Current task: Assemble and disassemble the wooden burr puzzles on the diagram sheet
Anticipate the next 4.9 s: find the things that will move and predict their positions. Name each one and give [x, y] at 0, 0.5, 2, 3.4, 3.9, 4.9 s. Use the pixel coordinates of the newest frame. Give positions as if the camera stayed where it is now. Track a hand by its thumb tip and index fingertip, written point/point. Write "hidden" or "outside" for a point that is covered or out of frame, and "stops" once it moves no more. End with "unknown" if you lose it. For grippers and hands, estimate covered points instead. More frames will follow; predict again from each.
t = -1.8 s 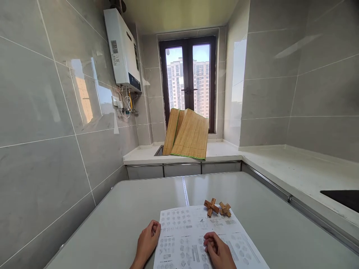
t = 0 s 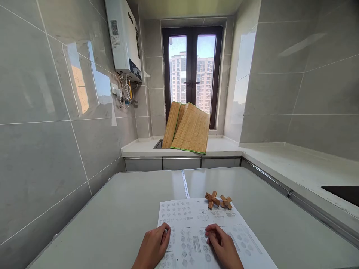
light wooden burr puzzle: [226, 203] [226, 203] [225, 200] [188, 231] [190, 236] [193, 228]
left hand: [169, 231]/[169, 239] [170, 232]/[169, 238] [168, 234]/[169, 240] [195, 249]/[189, 222] [195, 256]/[192, 228] [186, 243]/[183, 218]
right hand: [208, 232]/[206, 234] [209, 232]/[206, 234] [226, 199]/[225, 200] [193, 238]/[190, 235] [195, 243]/[192, 240] [199, 236]/[196, 233]

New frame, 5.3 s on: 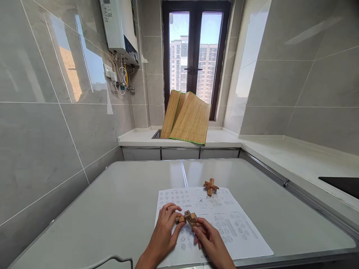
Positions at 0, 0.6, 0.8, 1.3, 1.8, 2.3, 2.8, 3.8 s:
light wooden burr puzzle: [189, 218] [184, 220] [183, 214] [175, 215] [179, 217] [172, 197] [165, 196] [167, 199]
left hand: [181, 222]/[184, 222] [180, 219]/[181, 221] [176, 215]/[174, 217] [168, 217]/[164, 223] [181, 232]/[179, 206] [179, 204]/[176, 192] [172, 200]/[170, 191] [173, 199]/[173, 194]
right hand: [195, 227]/[190, 222] [191, 232]/[188, 230] [196, 226]/[193, 222] [194, 221]/[196, 227] [190, 223]/[185, 221] [193, 223]/[189, 223] [191, 223]/[189, 227] [206, 196]/[208, 196]

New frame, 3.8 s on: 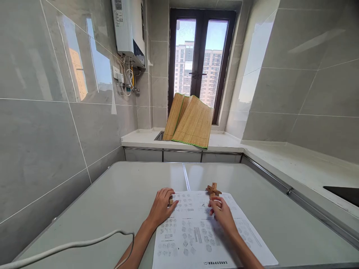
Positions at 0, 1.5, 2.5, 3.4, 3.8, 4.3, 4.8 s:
reddish-brown flat-slat burr puzzle: [214, 191] [198, 220] [199, 222] [197, 219] [194, 210] [195, 212] [193, 206]
left hand: [176, 201]/[177, 196] [198, 248]/[199, 211] [202, 252]/[200, 217] [200, 245]/[197, 214] [193, 213]/[198, 207] [193, 213]/[203, 214] [198, 221]/[192, 215]
right hand: [210, 200]/[212, 200] [206, 219]/[210, 229] [207, 222]/[204, 222] [218, 214]/[214, 211] [208, 216]/[209, 218] [209, 218]/[208, 213] [195, 216]/[189, 208]

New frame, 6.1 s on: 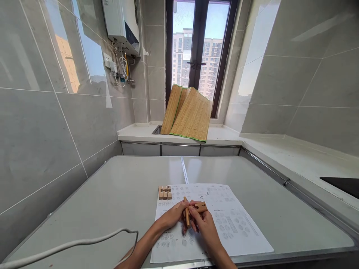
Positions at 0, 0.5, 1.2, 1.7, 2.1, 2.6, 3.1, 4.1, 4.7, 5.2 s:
reddish-brown flat-slat burr puzzle: [192, 211] [190, 209] [193, 210] [188, 210] [191, 213] [192, 214] [187, 220] [163, 213] stops
left hand: [189, 200]/[199, 208] [188, 200]/[193, 211] [191, 202]/[193, 214] [186, 196]/[185, 204] [190, 207]/[188, 207] [196, 223]/[195, 204] [194, 237]/[191, 214] [148, 189]/[146, 195] [163, 212]/[154, 206] [159, 201]/[154, 201]
right hand: [192, 206]/[187, 208] [193, 203]/[188, 205] [195, 206]/[190, 208] [215, 199]/[213, 202] [203, 204]/[200, 199] [202, 214]/[196, 207] [216, 225]/[212, 213] [218, 222]/[213, 221] [220, 221]/[216, 221] [221, 221]/[217, 221]

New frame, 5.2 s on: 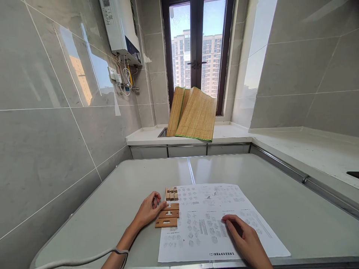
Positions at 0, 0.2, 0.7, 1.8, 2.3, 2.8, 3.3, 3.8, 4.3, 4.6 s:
light wooden burr puzzle: [172, 194] [172, 193] [173, 191] [209, 218] [207, 210] [211, 209] [210, 209] [210, 215] stops
left hand: [165, 202]/[160, 202] [168, 197]/[165, 191] [178, 197]/[178, 187] [214, 240]/[206, 207] [209, 219]/[203, 196] [213, 224]/[207, 199] [213, 223]/[207, 201] [217, 234]/[212, 207] [216, 241]/[213, 209] [217, 236]/[213, 209]
right hand: [227, 221]/[223, 222] [227, 220]/[224, 221] [227, 220]/[223, 221] [218, 229]/[218, 222] [226, 222]/[225, 216] [229, 208]/[224, 202] [222, 215]/[215, 208] [217, 218]/[214, 212] [217, 217]/[215, 213] [217, 215]/[214, 211]

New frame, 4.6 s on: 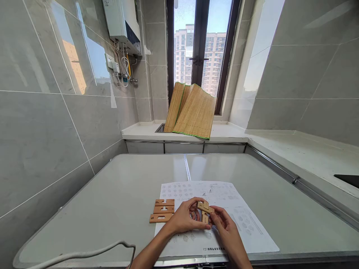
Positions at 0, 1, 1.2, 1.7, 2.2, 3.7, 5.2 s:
light wooden burr puzzle: [205, 211] [198, 201] [200, 206] [200, 211] [201, 213] [229, 189] [233, 188]
reddish-brown flat-slat burr puzzle: [163, 211] [163, 211] [163, 211] [163, 211] [163, 211] [166, 212] [188, 215]
left hand: [212, 232]/[209, 206] [205, 214]/[198, 194] [206, 221]/[200, 197] [207, 229]/[202, 201] [208, 234]/[205, 206] [171, 224]/[171, 200] [184, 203]/[179, 209]
right hand: [212, 211]/[209, 208] [207, 216]/[205, 211] [210, 216]/[208, 211] [209, 218]/[206, 210] [209, 221]/[204, 212] [235, 188]/[235, 195] [198, 229]/[199, 228]

